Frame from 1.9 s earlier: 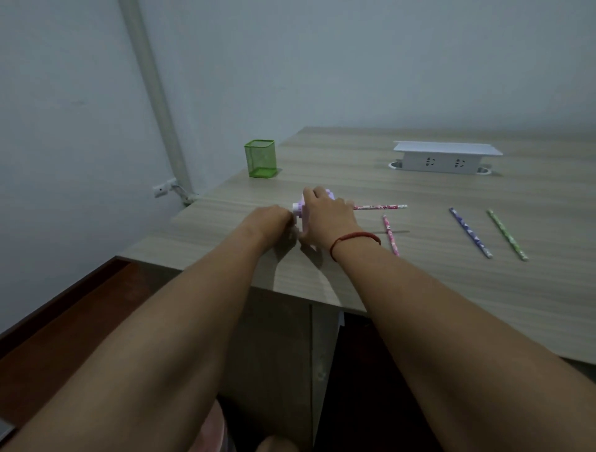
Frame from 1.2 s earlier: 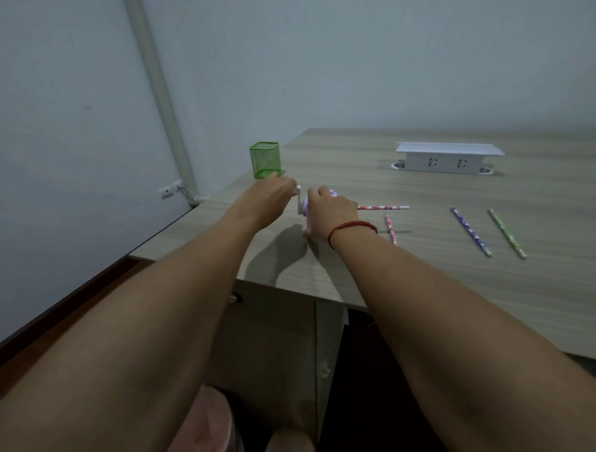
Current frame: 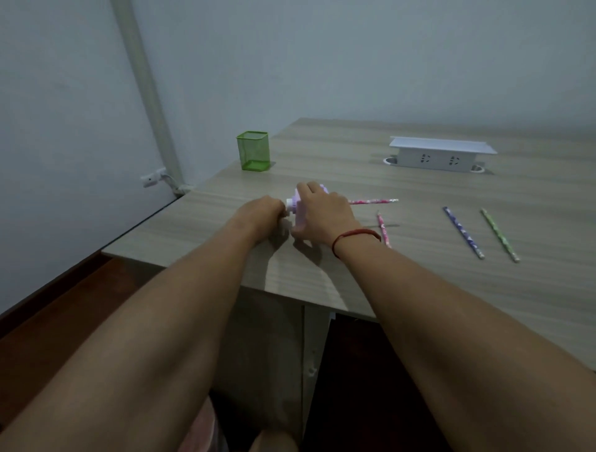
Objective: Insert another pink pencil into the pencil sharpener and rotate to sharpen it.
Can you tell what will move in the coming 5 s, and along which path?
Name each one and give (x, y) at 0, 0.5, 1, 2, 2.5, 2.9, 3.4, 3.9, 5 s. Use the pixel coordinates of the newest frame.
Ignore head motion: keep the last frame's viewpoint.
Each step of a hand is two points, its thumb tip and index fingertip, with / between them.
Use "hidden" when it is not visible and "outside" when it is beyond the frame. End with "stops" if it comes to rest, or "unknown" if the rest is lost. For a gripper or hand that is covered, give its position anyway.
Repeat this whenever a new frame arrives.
left hand: (279, 217)/(279, 219) (278, 198)/(278, 203) (282, 230)/(283, 235) (279, 214)/(282, 214) (284, 226)/(284, 225) (274, 194)/(279, 195) (277, 190)/(286, 188) (284, 213)/(287, 214) (284, 178)/(286, 182)
right hand: (291, 225)/(299, 194) (297, 219)/(305, 188) (294, 218)/(303, 189) (297, 215)/(303, 184) (290, 218)/(300, 186) (293, 213)/(302, 182) (298, 209)/(305, 183) (298, 214)/(303, 185) (297, 207)/(306, 184)

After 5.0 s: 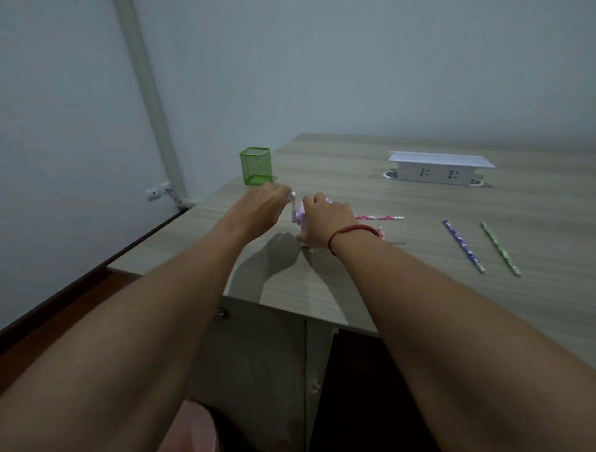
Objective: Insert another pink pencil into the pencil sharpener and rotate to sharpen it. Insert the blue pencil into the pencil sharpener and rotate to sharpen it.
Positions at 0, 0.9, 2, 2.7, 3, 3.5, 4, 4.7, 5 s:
lilac crank pencil sharpener: (313, 221) (311, 222) (327, 222) (351, 236) stops
pink patterned pencil: (371, 218) (371, 218) (361, 220) (457, 250) (447, 259) (427, 281) stops
blue patterned pencil: (464, 246) (464, 246) (464, 246) (464, 246) (464, 246) (470, 246) (433, 233) (426, 238) (422, 240)
left hand: (285, 195)/(287, 198) (289, 235)/(291, 237) (323, 202)/(326, 204) (342, 213)/(347, 210) stops
right hand: (298, 223)/(307, 200) (301, 235)/(307, 192) (358, 214)/(354, 212) (407, 226)/(422, 235) (409, 237)/(419, 241) (469, 237)/(463, 236) (445, 239)/(435, 230) (437, 229)/(420, 226) (429, 230)/(410, 225)

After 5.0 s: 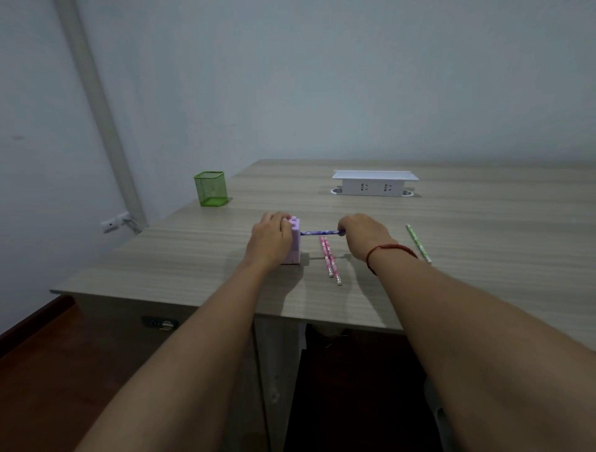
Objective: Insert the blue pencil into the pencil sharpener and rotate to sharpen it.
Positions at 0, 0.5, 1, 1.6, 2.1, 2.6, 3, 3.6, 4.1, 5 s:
blue patterned pencil: (336, 233) (328, 231) (321, 234) (328, 228) stops
left hand: (280, 220)/(288, 219) (284, 218)/(290, 218) (284, 220)/(289, 219) (253, 227)/(252, 217) (258, 257)/(261, 264) (261, 256)/(262, 261) (258, 250)/(257, 246) (258, 215)/(251, 223) (248, 235)/(253, 238) (258, 209)/(258, 214)
right hand: (356, 230)/(342, 227) (341, 226)/(334, 230) (333, 232)/(327, 236) (304, 254)/(289, 206) (276, 257)/(273, 214) (266, 252)/(272, 222) (265, 247)/(269, 223) (273, 247)/(275, 222) stops

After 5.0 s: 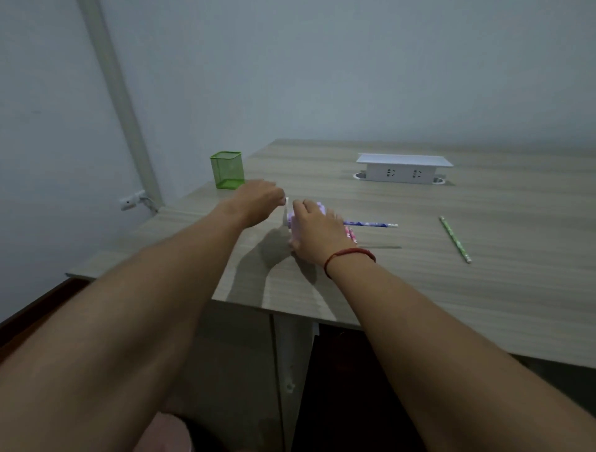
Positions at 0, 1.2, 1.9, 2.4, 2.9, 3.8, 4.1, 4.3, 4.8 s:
left hand: (279, 195)/(279, 200) (278, 238)/(278, 241) (271, 209)/(266, 220) (272, 196)/(266, 202) (268, 223)/(266, 229) (269, 197)/(267, 204) (269, 238)/(273, 240) (272, 240)/(273, 240) (269, 188)/(266, 197)
right hand: (295, 237)/(297, 208) (286, 239)/(292, 210) (288, 238)/(292, 205) (290, 228)/(294, 200) (287, 235)/(292, 203) (286, 221)/(291, 201) stops

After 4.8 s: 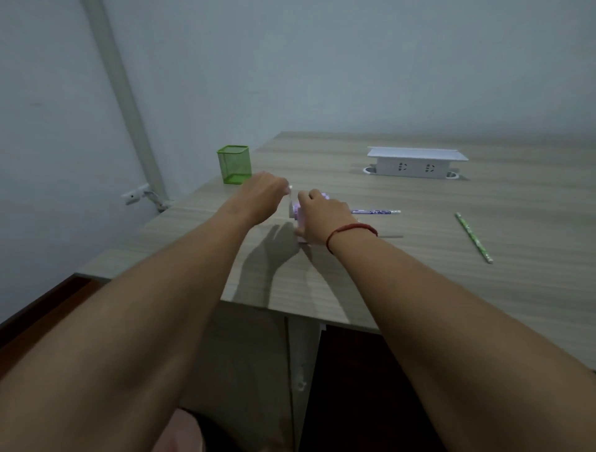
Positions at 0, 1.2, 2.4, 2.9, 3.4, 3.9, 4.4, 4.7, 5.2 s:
left hand: (280, 185)/(276, 194) (273, 189)/(284, 191) (278, 202)/(277, 208) (277, 191)/(282, 194) (285, 234)/(287, 236) (281, 184)/(282, 189) (282, 232)/(285, 232) (280, 207)/(281, 211) (272, 216)/(282, 217)

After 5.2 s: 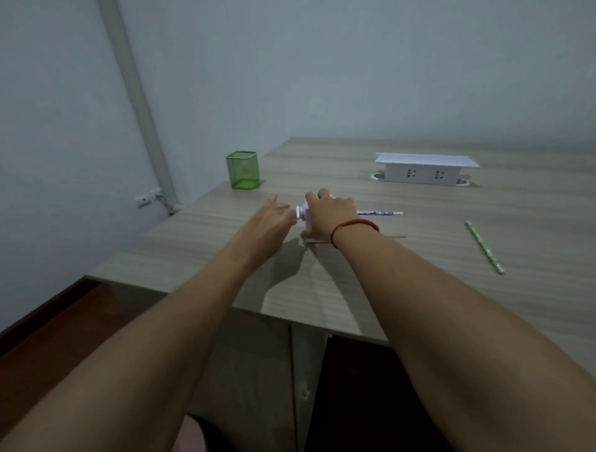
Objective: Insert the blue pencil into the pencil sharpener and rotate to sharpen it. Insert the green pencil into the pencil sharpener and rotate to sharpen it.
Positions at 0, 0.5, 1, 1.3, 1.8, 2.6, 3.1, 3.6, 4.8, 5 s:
lilac crank pencil sharpener: (318, 218) (316, 219) (318, 216) (322, 217) (323, 218) (334, 233) (335, 234) (335, 234) (333, 235) (330, 234)
blue patterned pencil: (371, 213) (371, 213) (371, 213) (394, 208) (377, 214) (416, 267) (423, 277) (423, 277) (423, 277) hidden
green patterned pencil: (484, 247) (484, 247) (484, 247) (484, 247) (484, 247) (484, 247) (487, 247) (421, 230) (375, 227) (360, 228)
left hand: (278, 221)/(289, 222) (292, 224)/(296, 226) (300, 188)/(302, 188) (312, 192)/(313, 208) (314, 196)/(315, 201) (324, 209)/(328, 215) (320, 209)/(326, 215) (324, 208)/(328, 212) (321, 206)/(321, 217) (302, 218)/(308, 220)
right hand: (301, 230)/(310, 199) (304, 229)/(306, 192) (343, 215)/(329, 199) (346, 209)/(339, 201) (373, 210)/(370, 209) (396, 239)/(404, 239) (471, 249)/(470, 245) (442, 235)/(429, 231) (388, 225)/(376, 220) (359, 234)/(345, 194)

